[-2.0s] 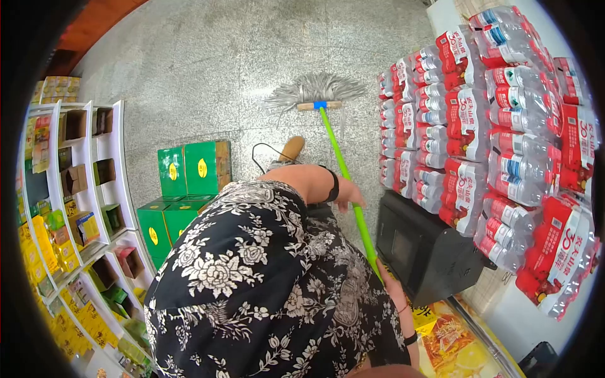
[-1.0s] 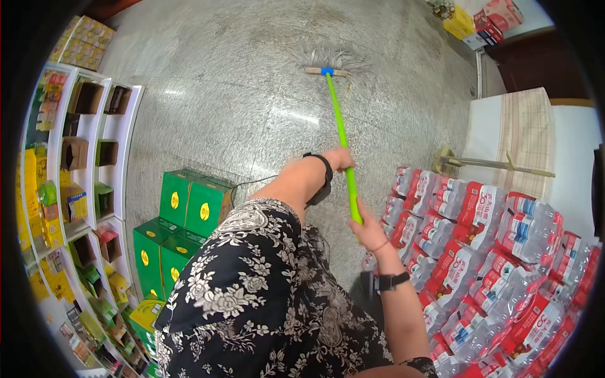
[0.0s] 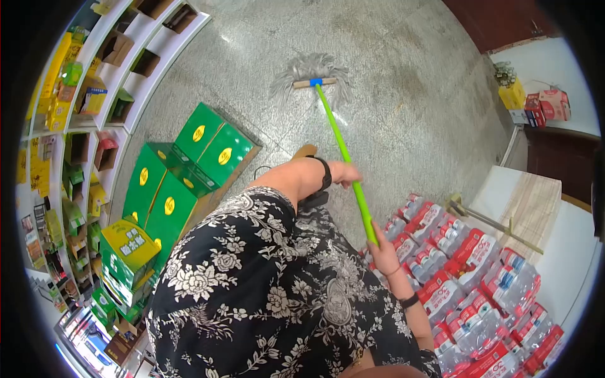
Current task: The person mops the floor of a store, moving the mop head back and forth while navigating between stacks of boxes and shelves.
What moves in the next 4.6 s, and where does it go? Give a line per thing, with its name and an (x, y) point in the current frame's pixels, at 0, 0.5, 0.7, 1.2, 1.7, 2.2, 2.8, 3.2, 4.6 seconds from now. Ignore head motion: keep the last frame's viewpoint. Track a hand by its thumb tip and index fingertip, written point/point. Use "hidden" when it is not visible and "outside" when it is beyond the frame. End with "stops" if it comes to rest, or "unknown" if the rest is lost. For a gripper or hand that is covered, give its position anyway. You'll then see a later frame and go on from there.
string mop with green handle: (337, 134) (362, 28) (372, 48) (398, 154) (420, 111) (447, 56) (411, 148) (392, 177) (415, 64)
left hand: (361, 180)/(353, 185) (375, 59)/(369, 65) (389, 92)/(377, 94) (396, 211)/(385, 209) (406, 154)/(404, 151) (447, 80)/(439, 79) (400, 196)/(388, 194) (380, 236)/(368, 226) (400, 90)/(393, 96)
right hand: (369, 244)/(374, 224) (373, 71)/(380, 67) (386, 115)/(392, 105) (390, 261)/(401, 242) (419, 188)/(426, 177) (445, 92)/(450, 91) (387, 250)/(404, 234) (350, 298)/(368, 283) (413, 117)/(405, 116)

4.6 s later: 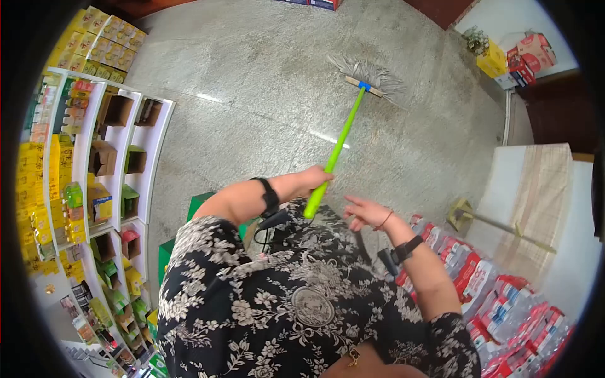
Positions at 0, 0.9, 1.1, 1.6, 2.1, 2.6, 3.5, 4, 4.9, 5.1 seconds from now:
string mop with green handle: (345, 132) (307, 135) (331, 99) (384, 36) (312, 74) (257, 112) (289, 13) (232, 94) (227, 8) (225, 4)
left hand: (334, 175)/(331, 180) (234, 203)/(242, 196) (273, 139)/(279, 139) (366, 48)/(364, 53) (251, 127)/(254, 125) (205, 191)/(211, 185) (266, 33)/(268, 39) (199, 164)/(204, 162) (220, 16)/(223, 21) (219, 12)/(221, 17)
right hand: (348, 208)/(347, 198) (276, 156)/(282, 166) (308, 117)/(305, 126) (370, 52)/(371, 58) (283, 105)/(284, 115) (234, 147)/(245, 156) (279, 35)/(281, 42) (224, 136)/(235, 141) (233, 26)/(234, 29) (230, 18)/(231, 22)

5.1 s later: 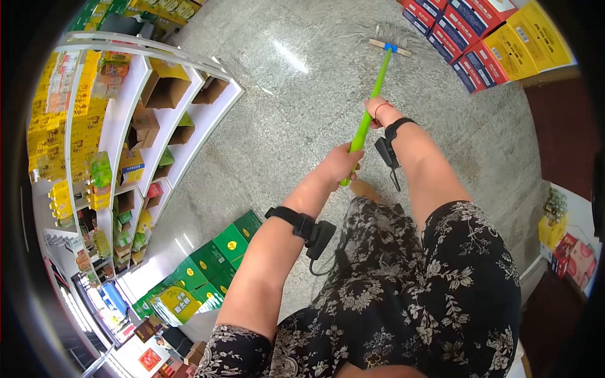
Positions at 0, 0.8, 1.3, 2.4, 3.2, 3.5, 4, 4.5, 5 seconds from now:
string mop with green handle: (376, 92) (313, 243) (290, 140) (304, 192) (225, 182) (206, 169) (251, 230) (253, 245) (175, 187)
left hand: (362, 153)/(361, 156) (310, 344)/(308, 333) (294, 233)/(298, 229) (351, 301)/(347, 292) (266, 220)/(271, 217) (226, 182)/(232, 182) (302, 290)/(306, 282) (289, 281)/(294, 274) (179, 172)/(186, 170)
right hand: (368, 107)/(365, 113) (309, 287)/(322, 280) (294, 174)/(300, 180) (329, 241)/(341, 236) (254, 205)/(262, 198) (233, 175)/(237, 172) (281, 248)/(288, 240) (271, 244)/(275, 238) (183, 178)/(188, 172)

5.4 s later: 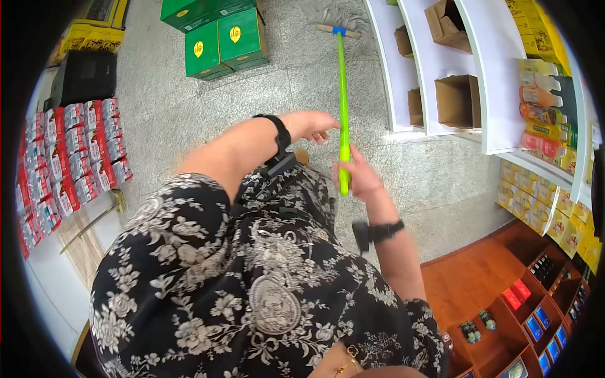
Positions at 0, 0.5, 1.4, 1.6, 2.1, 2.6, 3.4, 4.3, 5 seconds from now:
string mop with green handle: (343, 93) (340, 54) (333, 38) (342, 49) outside outside outside outside outside
left hand: (342, 129)/(336, 133) (364, 99)/(356, 106) (362, 79)/(350, 85) (377, 93)/(362, 98) outside/(338, 2) outside (388, 6)/(381, 15) outside outside
right hand: (342, 163)/(351, 147) (363, 150)/(373, 130) (385, 131)/(388, 114) (410, 150)/(412, 133) (363, 4)/(367, 3) outside (427, 15)/(424, 10) outside outside

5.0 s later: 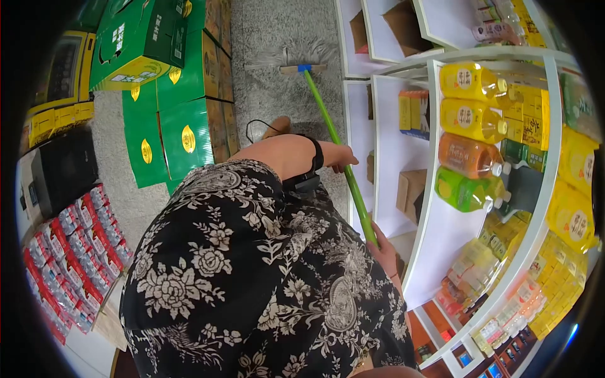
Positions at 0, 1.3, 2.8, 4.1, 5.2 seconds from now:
string mop with green handle: (330, 126) (324, 14) outside outside outside
left hand: (356, 163)/(345, 168) (354, 52)/(343, 61) outside outside outside
right hand: (370, 242)/(374, 223) (371, 88)/(372, 76) outside outside outside

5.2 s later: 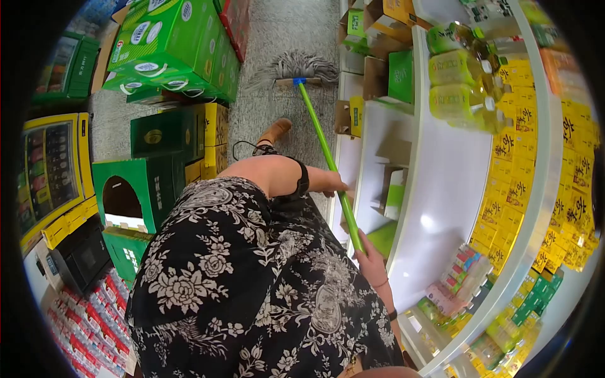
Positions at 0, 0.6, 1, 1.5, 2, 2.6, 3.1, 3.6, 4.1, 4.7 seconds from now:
string mop with green handle: (322, 140) outside (320, 18) (331, 47) outside outside outside outside outside outside
left hand: (349, 189)/(337, 192) (338, 27)/(329, 33) (344, 57)/(334, 65) (359, 98)/(347, 106) (345, 4)/(337, 10) outside (365, 1)/(356, 10) outside outside outside
right hand: (357, 251)/(361, 231) (339, 35)/(343, 30) (348, 80)/(352, 69) (383, 130)/(383, 114) (353, 6)/(355, 3) outside outside outside outside outside

